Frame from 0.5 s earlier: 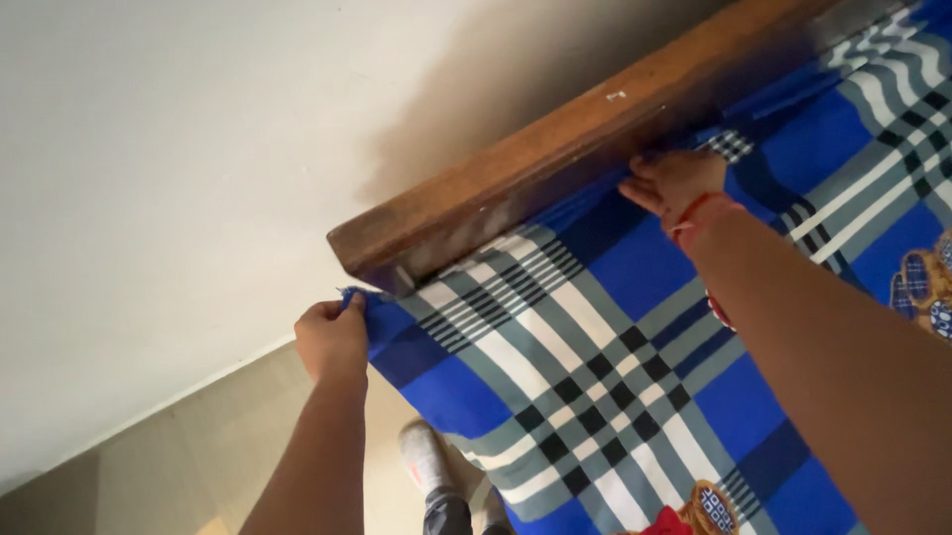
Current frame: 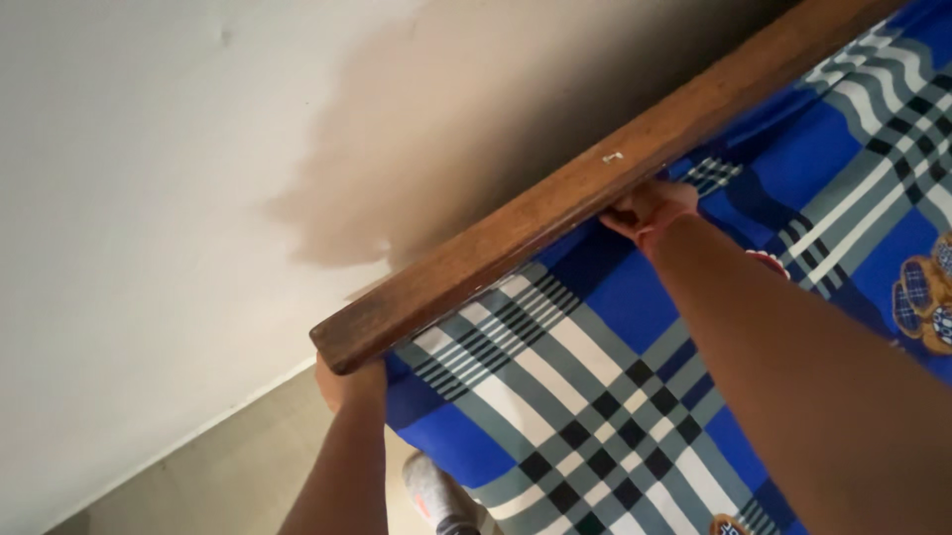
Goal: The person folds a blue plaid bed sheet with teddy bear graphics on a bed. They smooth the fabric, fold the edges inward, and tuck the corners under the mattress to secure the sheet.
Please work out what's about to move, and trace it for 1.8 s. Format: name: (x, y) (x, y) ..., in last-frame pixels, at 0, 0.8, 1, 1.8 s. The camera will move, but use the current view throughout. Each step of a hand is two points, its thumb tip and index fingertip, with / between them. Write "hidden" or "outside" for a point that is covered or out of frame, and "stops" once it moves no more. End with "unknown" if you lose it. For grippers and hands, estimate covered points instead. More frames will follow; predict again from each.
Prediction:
blue plaid bed sheet with teddy bears: (692, 364) (734, 374) (751, 374) (765, 363)
left hand: (369, 333)/(350, 335) (592, 369)/(582, 307) (639, 303)/(644, 254) (705, 205)/(698, 154)
right hand: (624, 182)/(620, 174) (701, 219)/(694, 184) (731, 196)/(713, 166) (785, 145)/(782, 95)

